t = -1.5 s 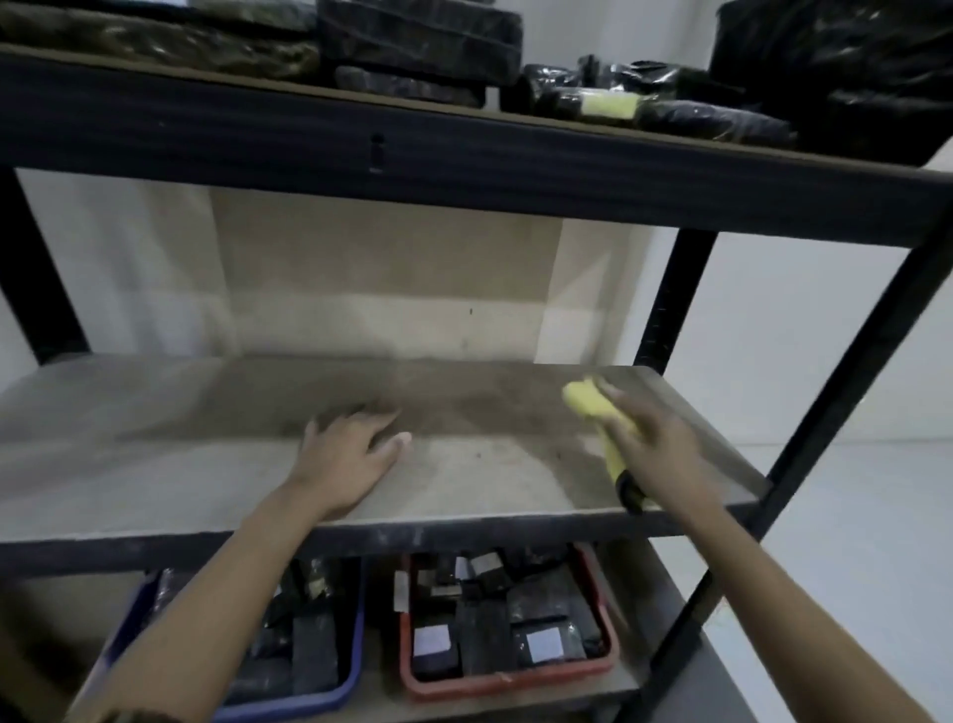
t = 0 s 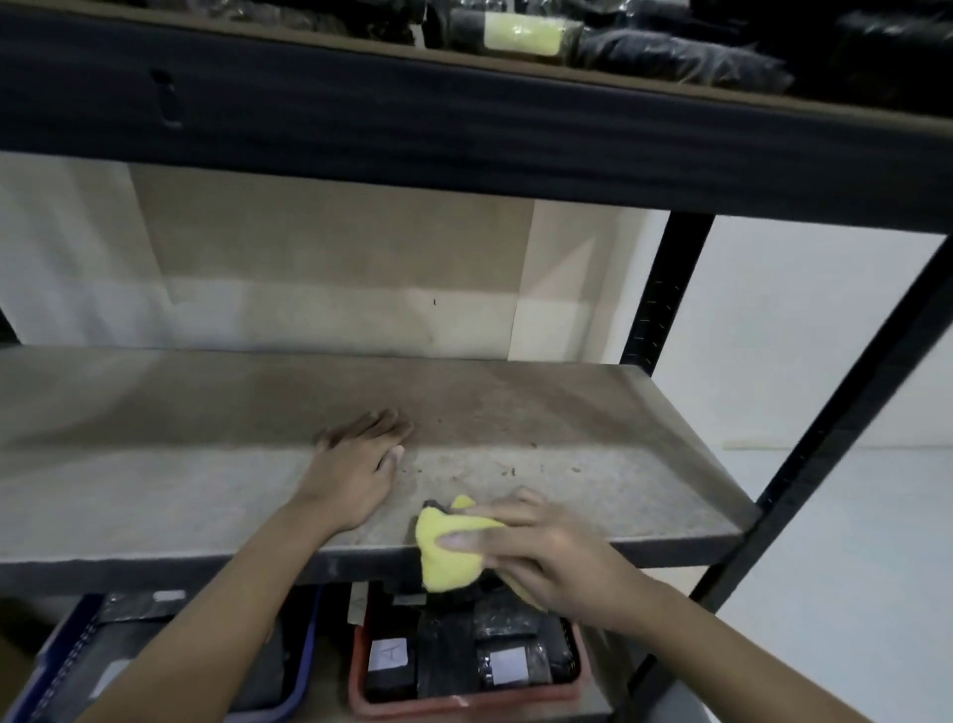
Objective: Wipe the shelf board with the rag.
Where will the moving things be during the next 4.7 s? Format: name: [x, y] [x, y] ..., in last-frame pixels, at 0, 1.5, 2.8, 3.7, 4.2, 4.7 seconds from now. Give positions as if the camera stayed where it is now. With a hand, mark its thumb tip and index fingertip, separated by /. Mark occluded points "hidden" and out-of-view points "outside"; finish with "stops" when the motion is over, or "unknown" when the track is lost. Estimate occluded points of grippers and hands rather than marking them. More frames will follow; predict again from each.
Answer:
yellow rag with black trim: [459, 549] [556, 496] [669, 427] [636, 398] [283, 560] [618, 389]
left hand: [400, 441]/[412, 417] [481, 445]/[484, 409] [456, 449]/[457, 415] [283, 460]/[282, 420] [263, 459]/[280, 424] [221, 454]/[221, 420]
right hand: [480, 553]/[443, 531] [576, 507]/[548, 475] [679, 443]/[676, 423] [623, 402]/[642, 389] [311, 567]/[266, 536] [620, 402]/[627, 382]

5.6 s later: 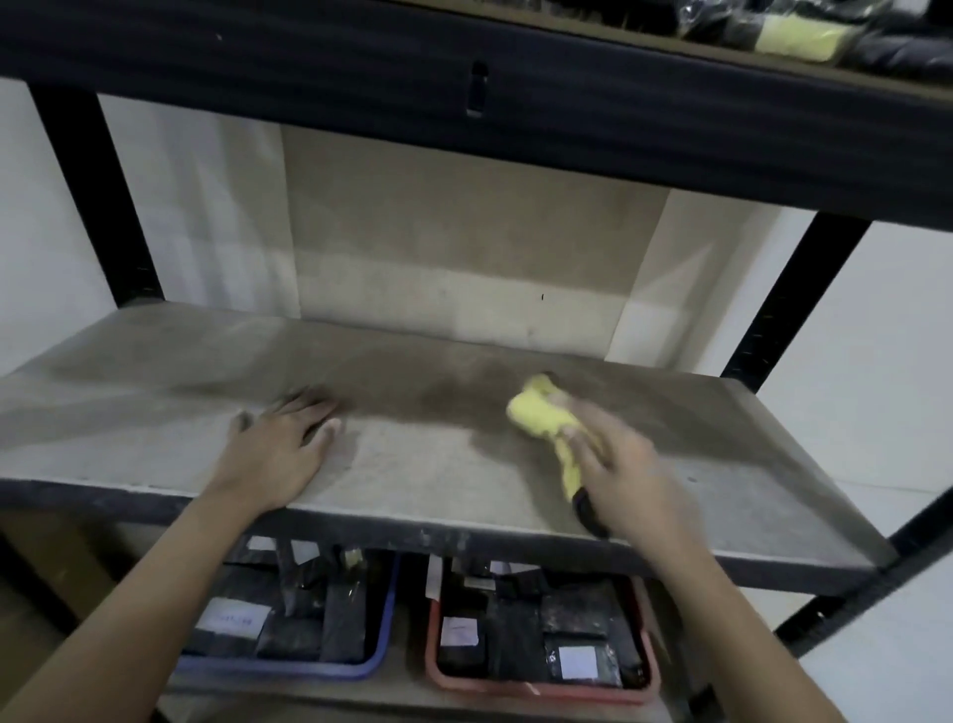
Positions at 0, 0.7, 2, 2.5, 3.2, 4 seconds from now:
yellow rag with black trim: [554, 432] [503, 470] [61, 385] [458, 388] [201, 342] [470, 355]
left hand: [332, 416]/[340, 395] [513, 463]/[501, 413] [59, 389]/[69, 359] [439, 405]/[464, 385] [200, 345]/[204, 321] [474, 350]/[476, 340]
right hand: [561, 426]/[546, 397] [542, 442]/[542, 425] [449, 447]/[456, 431] [528, 452]/[543, 436] [545, 455]/[555, 431] [546, 450]/[555, 426]

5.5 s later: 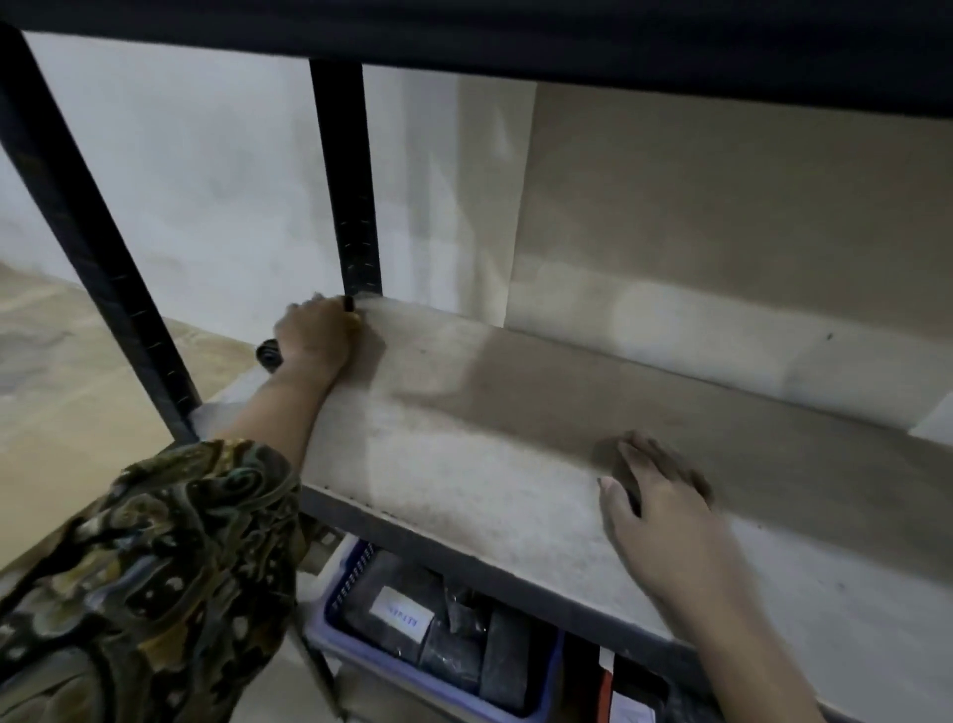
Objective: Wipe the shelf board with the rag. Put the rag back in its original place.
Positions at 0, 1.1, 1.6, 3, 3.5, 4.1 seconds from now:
yellow rag with black trim: [298, 335] [332, 322] [304, 357] [493, 582] outside hidden
left hand: [336, 313]/[333, 309] [299, 348]/[329, 299] [286, 368]/[313, 339] [514, 552]/[474, 479] outside unknown
right hand: [609, 467]/[622, 428] [603, 474]/[618, 442] [601, 477]/[613, 445] [732, 635]/[729, 569] outside unknown

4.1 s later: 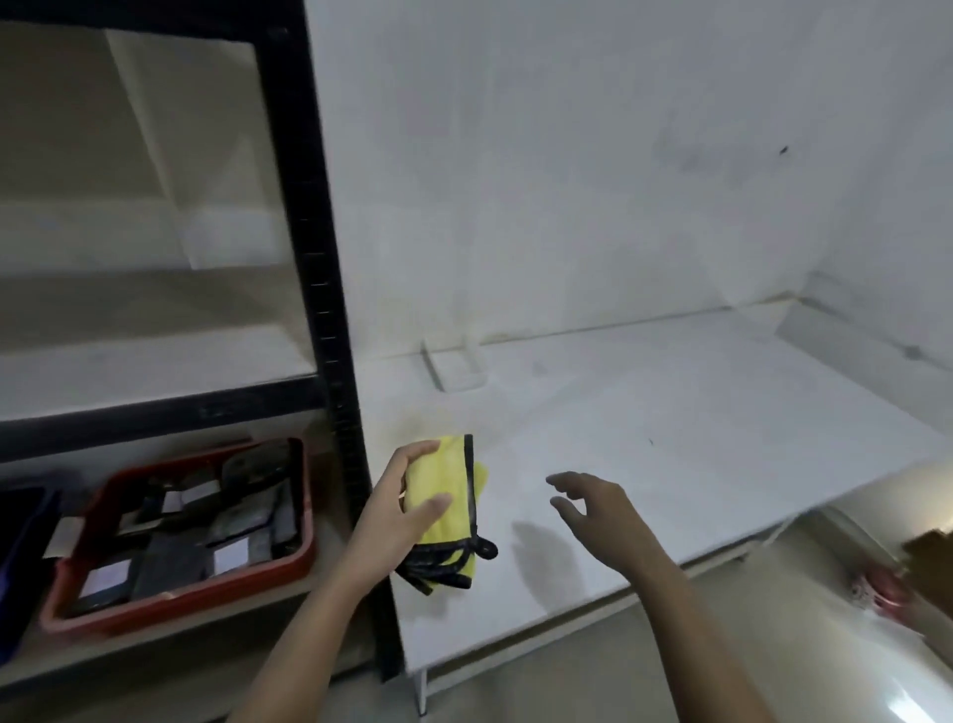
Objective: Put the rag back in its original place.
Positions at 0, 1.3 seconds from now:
yellow rag with black trim: [445, 507] [461, 359]
left hand: [455, 493]/[444, 448] [462, 358]/[456, 342]
right hand: [555, 497]/[543, 480] [481, 357]/[479, 360]

